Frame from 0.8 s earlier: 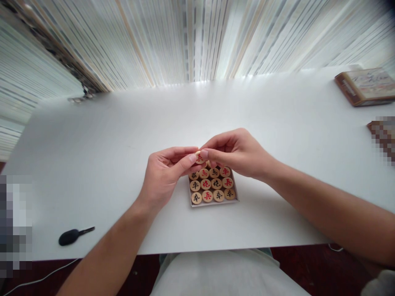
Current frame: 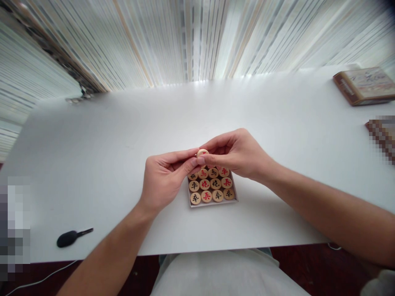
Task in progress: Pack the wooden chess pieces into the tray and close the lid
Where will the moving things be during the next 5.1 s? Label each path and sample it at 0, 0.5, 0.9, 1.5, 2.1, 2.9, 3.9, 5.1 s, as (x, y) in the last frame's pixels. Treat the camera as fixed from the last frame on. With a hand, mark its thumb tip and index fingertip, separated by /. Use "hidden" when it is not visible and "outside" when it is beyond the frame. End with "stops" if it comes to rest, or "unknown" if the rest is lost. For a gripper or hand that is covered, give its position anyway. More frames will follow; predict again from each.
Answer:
left hand: (205, 160)/(201, 148) (206, 163)/(199, 147) (208, 165)/(201, 149) (205, 166)/(206, 154) (205, 163)/(198, 152) (203, 165)/(196, 148) (208, 169)/(201, 148) (211, 175)/(205, 154)
right hand: (196, 169)/(193, 155) (196, 156)/(194, 160) (196, 173)/(191, 158) (197, 172)/(198, 164) (198, 164)/(193, 160) (201, 164)/(195, 150) (199, 159)/(204, 171) (201, 174)/(206, 172)

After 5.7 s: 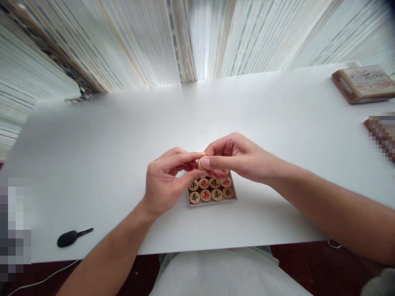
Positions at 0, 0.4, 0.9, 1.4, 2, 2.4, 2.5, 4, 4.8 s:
round wooden chess piece with red character: (204, 163) (204, 164) (211, 169) (220, 178) (233, 191) (231, 194) (230, 195) (229, 191) (229, 191)
left hand: (210, 176)/(207, 155) (210, 178)/(206, 153) (206, 175)/(214, 175) (212, 184)/(220, 184) (211, 175)/(214, 174) (209, 174)/(215, 173) (208, 174)/(215, 174) (208, 212)/(196, 151) (198, 210)/(188, 156)
right hand: (196, 173)/(212, 176) (201, 178)/(205, 173) (209, 181)/(202, 170) (224, 186)/(220, 182) (236, 196)/(232, 191) (235, 198)/(230, 192) (235, 198)/(231, 192) (235, 205)/(226, 151) (229, 197)/(220, 156)

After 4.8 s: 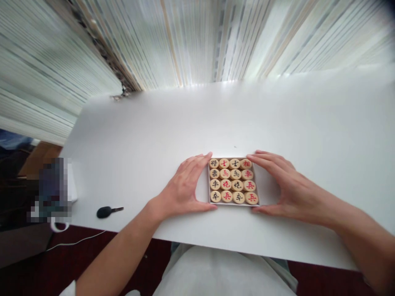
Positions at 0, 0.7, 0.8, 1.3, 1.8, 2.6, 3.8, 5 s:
shallow tray of wooden chess pieces: (233, 181) (235, 173) stops
printed Chinese chess box lid: hidden hidden hidden hidden hidden hidden outside (261, 207)
left hand: (219, 208)/(215, 154) (217, 198)/(214, 147) (218, 199)/(213, 146) (208, 201)/(199, 163) (196, 203)/(191, 175) (189, 205)/(190, 187) (223, 233)/(227, 212) (230, 229)/(221, 192)
right hand: (252, 201)/(248, 158) (255, 202)/(249, 150) (255, 204)/(250, 149) (260, 206)/(270, 159) (266, 208)/(277, 176) (304, 214)/(303, 190) outside (287, 209)/(278, 180)

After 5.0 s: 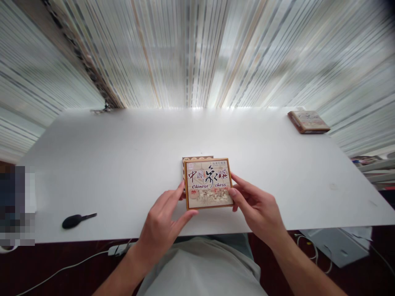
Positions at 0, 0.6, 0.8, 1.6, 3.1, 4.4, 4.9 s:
printed Chinese chess box lid: (208, 183) (202, 170) (201, 169) (200, 172) (199, 169) (204, 162) (204, 160)
left hand: (195, 211)/(187, 181) (189, 190)/(184, 166) (189, 189)/(184, 167) (187, 191)/(183, 171) (193, 155)/(187, 148) (198, 151)/(198, 163) (197, 147)/(196, 160)
right hand: (230, 190)/(227, 173) (218, 173)/(216, 163) (217, 172)/(214, 163) (216, 176)/(213, 170) (204, 193)/(194, 153) (204, 151)/(202, 162) (205, 149)/(204, 157)

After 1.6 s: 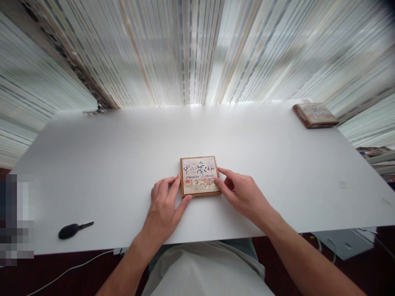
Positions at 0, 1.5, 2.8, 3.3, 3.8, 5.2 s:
printed Chinese chess box lid: (199, 176) (199, 175) (205, 178) (206, 175) (205, 173) (204, 162)
left hand: (187, 195)/(182, 174) (192, 157)/(185, 150) (198, 153)/(197, 165) (195, 149)/(196, 162) (194, 150)/(195, 156) (199, 153)/(185, 144)
right hand: (217, 179)/(214, 171) (205, 197)/(193, 155) (203, 153)/(202, 164) (204, 151)/(203, 159) (204, 150)/(205, 151) (206, 152)/(214, 142)

